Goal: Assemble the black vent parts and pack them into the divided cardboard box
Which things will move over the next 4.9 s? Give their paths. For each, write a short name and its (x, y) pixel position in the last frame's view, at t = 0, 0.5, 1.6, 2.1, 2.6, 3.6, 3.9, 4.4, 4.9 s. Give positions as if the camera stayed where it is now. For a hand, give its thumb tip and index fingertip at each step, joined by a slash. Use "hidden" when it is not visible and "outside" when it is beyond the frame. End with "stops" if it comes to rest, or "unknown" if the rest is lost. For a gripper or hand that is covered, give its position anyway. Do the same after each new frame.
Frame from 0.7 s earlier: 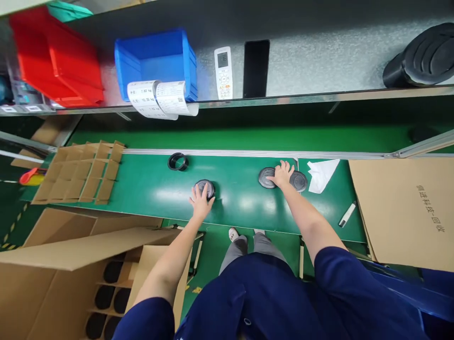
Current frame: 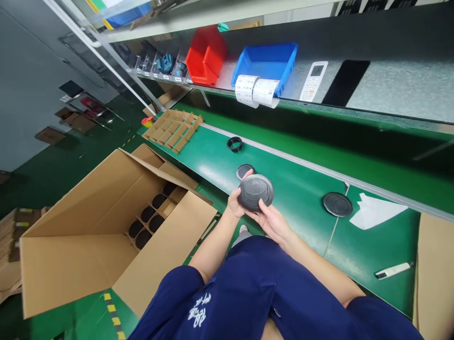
assembled black round vent: (245, 172) (245, 172) (245, 172) (245, 172) (245, 172) (245, 172) (245, 172) (254, 175) (210, 194)
black louvered vent cover: (255, 193) (254, 189) (264, 195) (264, 193) (261, 189) (230, 140) (228, 141) (254, 150) (248, 172)
black vent ring: (235, 144) (235, 144) (235, 144) (235, 144) (235, 144) (235, 144) (235, 144) (258, 155) (252, 181)
left hand: (243, 188)/(253, 174) (236, 184)/(256, 172) (245, 179)/(268, 180) (246, 178)/(266, 177) (241, 176)/(264, 176) (206, 169)/(217, 170) (207, 182)/(213, 183) (260, 188)/(264, 172) (223, 202)/(209, 184)
right hand: (260, 199)/(253, 195) (272, 194)/(265, 213) (289, 190)/(269, 188) (294, 190)/(273, 182) (291, 189)/(271, 177) (229, 151)/(233, 136) (227, 143)/(231, 132) (252, 158)/(261, 144) (247, 178)/(253, 162)

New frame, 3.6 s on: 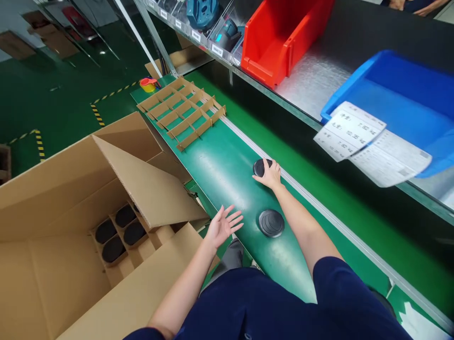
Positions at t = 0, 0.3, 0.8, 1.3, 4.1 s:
assembled black round vent: (271, 223) (271, 223) (280, 225) (227, 264) hidden
black louvered vent cover: (262, 167) (260, 168) (295, 198) (282, 227) hidden
black vent ring: (259, 172) (259, 172) (294, 203) (281, 243) hidden
left hand: (224, 206)/(235, 205) (218, 217)/(224, 218) (283, 245)/(293, 223) (242, 279)/(226, 243) unknown
right hand: (254, 177)/(264, 158) (254, 165)/(264, 152) (285, 203)/(300, 186) (278, 239)/(285, 210) unknown

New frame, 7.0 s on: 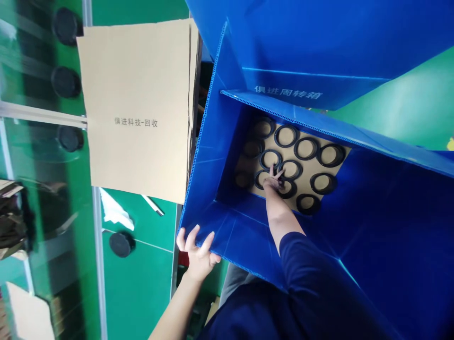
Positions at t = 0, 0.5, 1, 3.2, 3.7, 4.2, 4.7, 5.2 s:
bunch of black vent rings: hidden hidden (135, 282) hidden (121, 320) (121, 320) (130, 323) outside
bunch of black vent rings: (319, 170) hidden hidden (313, 163) (273, 193) (219, 233) (142, 291) (124, 303)
left hand: (217, 261)/(215, 235) (241, 250)/(234, 227) (179, 298)/(182, 289) (224, 258)/(228, 238) (232, 260)/(235, 238) (189, 269)/(180, 255) (138, 301)/(132, 294) (126, 325)/(123, 319)

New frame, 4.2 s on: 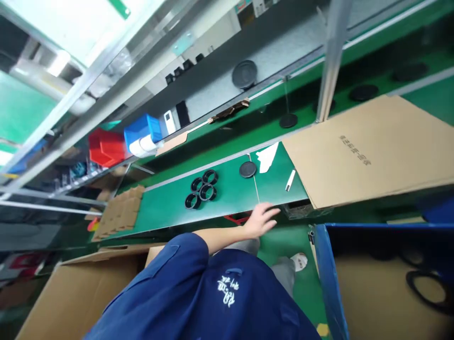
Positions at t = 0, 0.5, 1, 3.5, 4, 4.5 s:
bunch of black vent rings: (201, 190) (200, 189) (185, 190) stops
bunch of black vent rings: (303, 238) (253, 197) (216, 182) (215, 181) (215, 181) (211, 187)
left hand: (273, 223)/(275, 211) (211, 188)/(212, 182) (195, 187)/(195, 182) (318, 269)/(331, 259) (235, 192)/(235, 184) (220, 189)/(219, 179)

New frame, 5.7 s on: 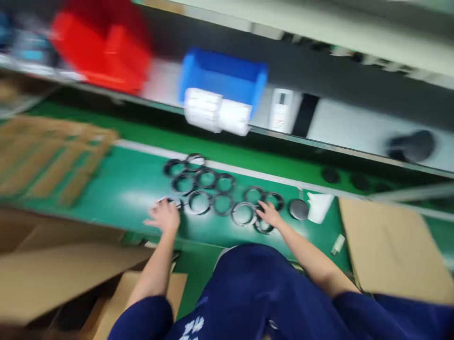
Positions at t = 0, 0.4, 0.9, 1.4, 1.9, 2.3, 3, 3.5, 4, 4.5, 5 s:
bunch of black vent rings: (257, 210) (268, 204) stops
black louvered vent cover: (330, 175) (330, 175) (323, 172) (290, 198) (288, 216) (296, 225) (304, 233) (280, 246) (280, 199) (285, 199) (285, 199)
black louvered vent cover: (360, 181) (360, 181) (360, 181) (360, 181) (360, 181) (360, 181) (360, 181) (360, 181) (360, 181) (360, 181) (316, 171)
left hand: (175, 206)/(169, 201) (231, 199)/(224, 190) (254, 232)/(249, 227) (284, 193)/(285, 189) (272, 204)/(291, 199) (272, 213)/(297, 209) (278, 217)/(303, 214) (266, 230)/(277, 229) (241, 246)/(252, 246) (248, 233)/(247, 230) (277, 219)/(272, 216)
right hand: (260, 211)/(261, 202) (316, 193)/(315, 195) (328, 175)/(326, 176) (307, 211)/(297, 214) (314, 216)/(301, 207) (309, 221)/(291, 217) (332, 217)/(302, 219) (282, 259)/(271, 224) (271, 204)/(275, 187) (337, 171)/(331, 174) (328, 171)/(328, 179)

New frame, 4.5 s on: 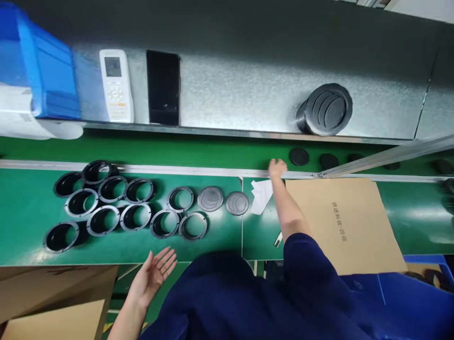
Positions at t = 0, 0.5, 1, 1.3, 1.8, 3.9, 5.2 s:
black louvered vent cover: (237, 203) (237, 203) (237, 203) (237, 203) (237, 203) hidden (178, 272)
black louvered vent cover: (299, 157) (262, 156) (184, 230) (184, 247) (185, 254) (201, 237) hidden
left hand: (158, 254)/(167, 246) (189, 233)/(189, 227) (147, 237)/(180, 218) (139, 254)/(180, 231) (136, 263)/(179, 241) (191, 246)/(195, 243) (149, 257)/(179, 247)
right hand: (273, 156)/(273, 159) (265, 156)/(266, 166) (189, 271)/(183, 285) (187, 258)/(177, 250) (190, 254)/(179, 252) unknown

